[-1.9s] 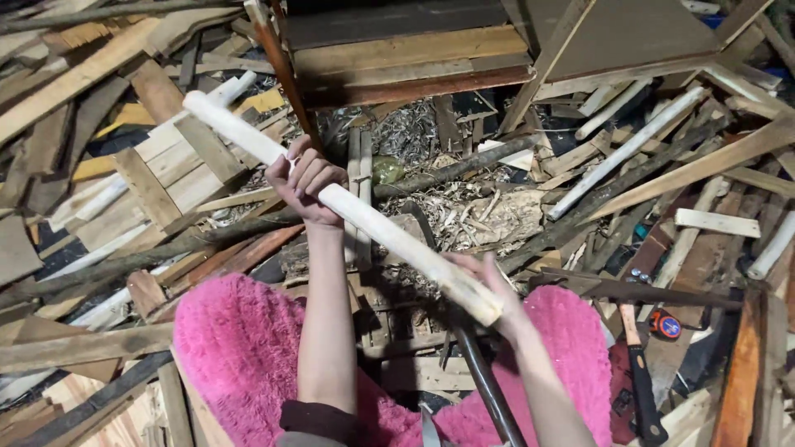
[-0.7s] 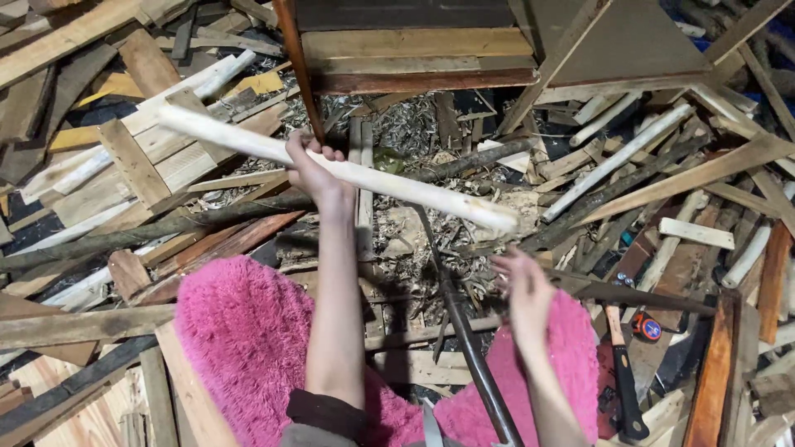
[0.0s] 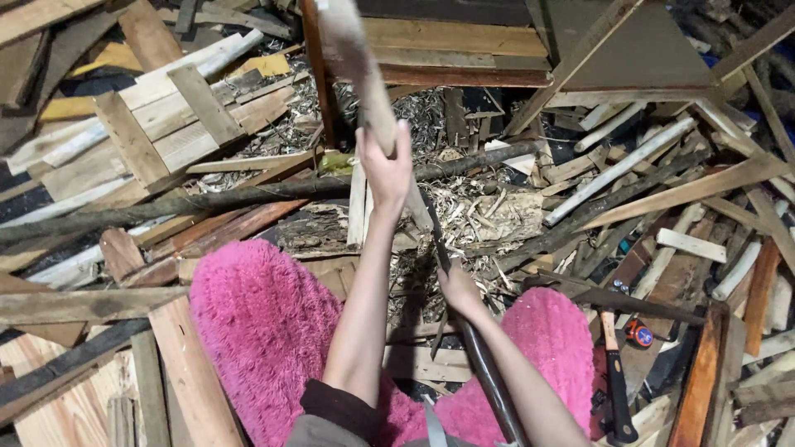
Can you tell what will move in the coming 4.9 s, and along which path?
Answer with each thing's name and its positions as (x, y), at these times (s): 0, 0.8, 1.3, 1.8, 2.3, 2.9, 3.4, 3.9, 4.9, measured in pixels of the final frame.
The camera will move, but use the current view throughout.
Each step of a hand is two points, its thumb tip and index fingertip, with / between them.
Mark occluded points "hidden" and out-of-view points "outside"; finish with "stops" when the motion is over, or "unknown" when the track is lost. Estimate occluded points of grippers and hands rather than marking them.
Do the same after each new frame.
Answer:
pale debarked wooden stick: (380, 122) (375, 135) (411, 125) (389, 125) (369, 136) (375, 139) (369, 141) (405, 134) (373, 155)
dark long-handled billhook: (462, 310) (456, 282) (453, 293) (454, 291) (451, 287) (453, 287) (455, 291) (450, 292) (457, 300)
left hand: (408, 122)/(385, 119) (404, 125)/(387, 116) (433, 121)/(431, 122) (389, 123)/(402, 124) (396, 126)/(386, 119) (404, 127)/(396, 129) (398, 130)/(391, 134) (429, 131)/(404, 105) (387, 133)/(390, 154)
right hand: (435, 275)/(447, 270) (440, 262)/(441, 266) (432, 267)/(435, 278) (434, 263)/(429, 269) (425, 256)/(420, 265) (430, 260)/(429, 265) (433, 263)/(431, 269) (428, 263)/(426, 268) (442, 266)/(440, 273)

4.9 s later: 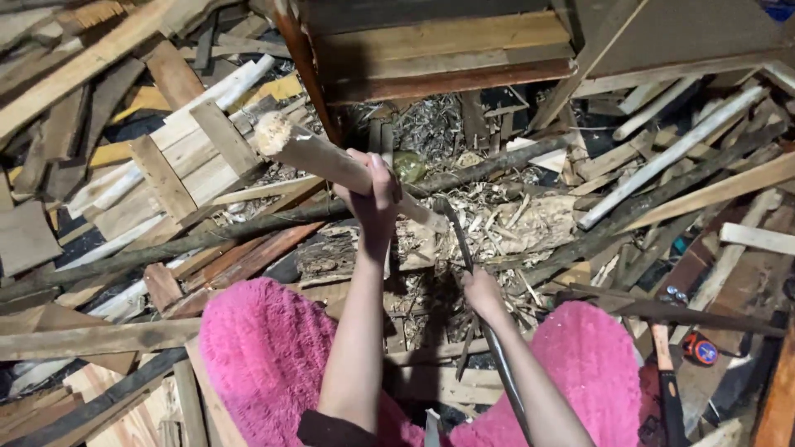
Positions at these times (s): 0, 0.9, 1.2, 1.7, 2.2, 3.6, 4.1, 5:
pale debarked wooden stick: (360, 178) (359, 174) (349, 175) (351, 185) (371, 183) (352, 174) (346, 177) (340, 181)
dark long-handled billhook: (482, 310) (469, 307) (463, 303) (466, 302) (469, 303) (460, 296) (452, 303) (467, 300)
left hand: (372, 153)/(379, 173) (374, 151)/(377, 174) (376, 159)/(370, 177) (384, 181)/(372, 193) (411, 180)/(397, 191) (381, 170)/(370, 190) (369, 177)/(364, 189) (359, 162)/(355, 178)
right hand: (470, 272)/(470, 278) (456, 272)/(459, 272) (444, 266)/(444, 274) (443, 273)/(445, 272) (450, 276)/(446, 274) (438, 263)/(438, 261) (450, 288)/(451, 270) (447, 270)/(447, 272)

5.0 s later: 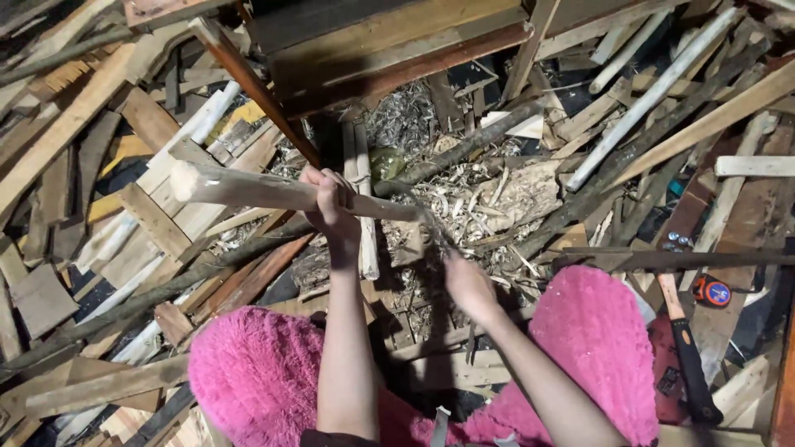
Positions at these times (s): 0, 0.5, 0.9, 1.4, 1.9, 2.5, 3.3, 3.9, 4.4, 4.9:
pale debarked wooden stick: (311, 197) (320, 196) (322, 199) (314, 197) (367, 181) (360, 165) (356, 162) (356, 174) (351, 177) (371, 173)
dark long-handled billhook: (470, 292) (471, 291) (467, 291) (466, 288) (473, 294) (476, 303) (472, 305) (476, 309) (482, 300) (474, 290)
left hand: (326, 175)/(327, 191) (337, 160)/(347, 184) (329, 167)/(340, 190) (325, 165)/(338, 196) (382, 161)/(388, 177) (375, 145)/(386, 164) (376, 146)/(387, 165) (366, 153)/(378, 167) (371, 158)/(379, 181) (400, 157)/(396, 181)
right hand: (444, 265)/(445, 266) (448, 260)/(446, 266) (437, 266)/(440, 269) (450, 269)/(449, 280) (441, 258)/(440, 263) (449, 268)/(447, 280) (452, 269)/(451, 289) (452, 277)/(451, 283) (464, 277)/(469, 277) (447, 268)/(452, 257)

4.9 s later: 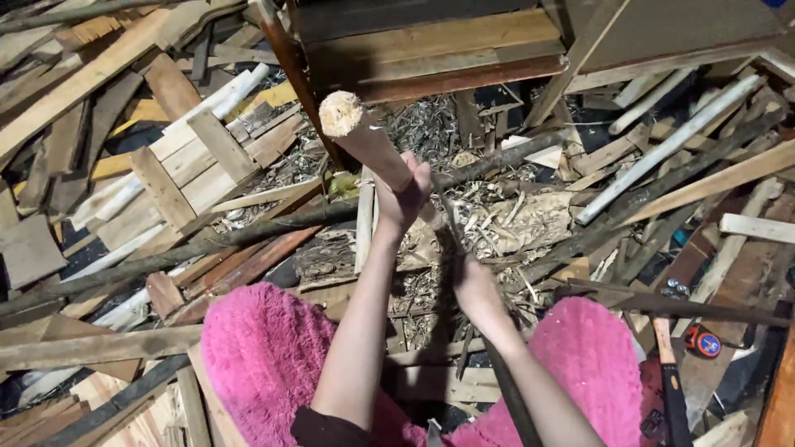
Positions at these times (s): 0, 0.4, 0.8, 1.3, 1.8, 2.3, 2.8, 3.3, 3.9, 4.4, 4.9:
pale debarked wooden stick: (397, 174) (378, 171) (334, 146) (377, 164) (383, 176) (351, 171) (339, 182) (335, 183) (336, 186) (319, 185) (327, 180)
dark long-handled billhook: (477, 304) (479, 311) (484, 314) (490, 318) (496, 315) (477, 305) (475, 305) (482, 312) (483, 316) (483, 314) (464, 307)
left hand: (428, 163)/(421, 186) (412, 154)/(408, 180) (352, 132)/(336, 132) (395, 145)/(375, 139) (400, 140)/(387, 127) (368, 139)/(335, 136) (345, 142)/(322, 145) (334, 138)/(312, 143) (333, 133)/(305, 140) (308, 134)/(281, 139) (321, 148)/(335, 160)
right hand: (453, 278)/(458, 269) (457, 274)/(457, 287) (464, 273)/(462, 287) (470, 277)/(470, 290) (470, 279)/(472, 286) (453, 273)/(454, 278) (452, 275)/(453, 279) (460, 289)/(460, 290) (465, 275)/(469, 278) (456, 266)/(460, 266) (439, 268)/(441, 269)

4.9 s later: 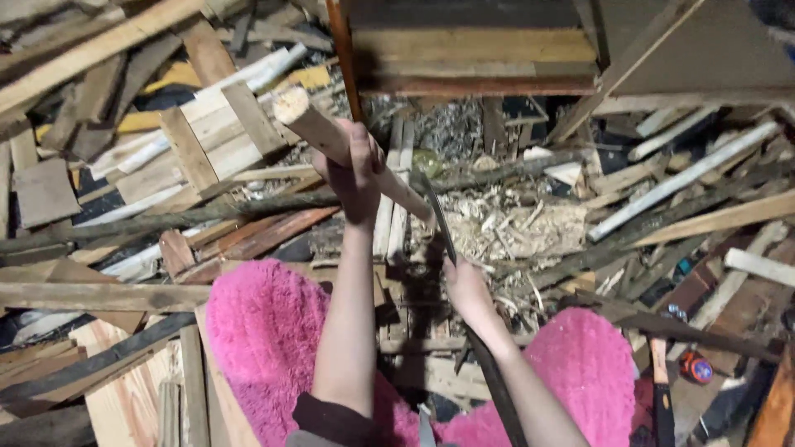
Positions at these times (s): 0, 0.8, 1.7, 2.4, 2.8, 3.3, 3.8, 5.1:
pale debarked wooden stick: (358, 159) (363, 162) (368, 159) (366, 157) (357, 144) (367, 144) (377, 145) (394, 136)
dark long-handled billhook: (466, 304) (477, 312) (479, 310) (484, 312) (468, 297) (462, 296) (473, 303) (486, 291)
left hand: (357, 127)/(368, 140) (362, 129)/(367, 149) (360, 115)/(374, 142) (359, 115)/(382, 158) (349, 104)/(376, 153) (379, 104)/(368, 100) (396, 114)/(353, 102) (406, 99)/(398, 112)
right hand: (446, 263)/(447, 265) (460, 271)/(459, 273) (463, 271)/(464, 273) (466, 274)/(460, 279) (444, 261)/(441, 266) (438, 261)/(432, 258) (455, 268)/(453, 273) (465, 259)/(461, 248)

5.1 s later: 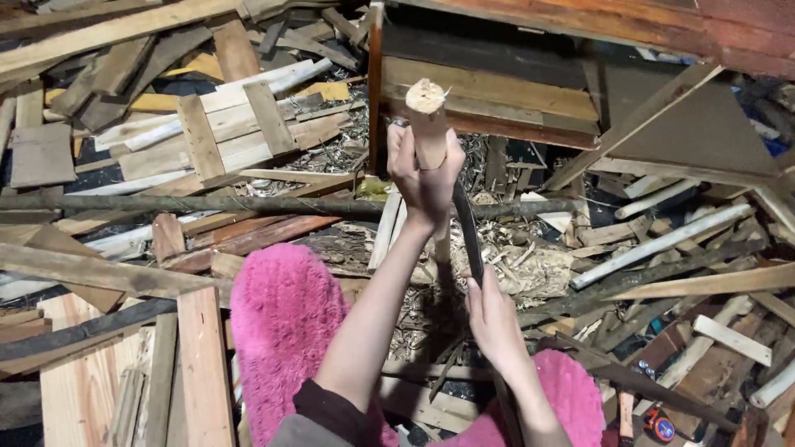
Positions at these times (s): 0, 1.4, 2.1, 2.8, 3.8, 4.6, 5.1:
pale debarked wooden stick: (432, 161) (420, 175) (423, 182) (415, 189) (408, 171) (440, 208) (447, 217)
dark long-handled billhook: (487, 317) (473, 322) (482, 310) (472, 317) (462, 322) (518, 359) (518, 359)
left hand: (449, 130)/(440, 140) (436, 143)/(418, 139) (440, 153)/(430, 154) (432, 160)/(423, 164) (405, 138)/(408, 151) (299, 148)/(327, 142) (321, 140)/(351, 137)
right hand: (471, 284)/(466, 273) (450, 282)/(451, 277) (465, 278)/(459, 263) (460, 293)/(455, 287) (454, 298)/(455, 296) (621, 283)/(569, 264) (588, 336)/(594, 302)

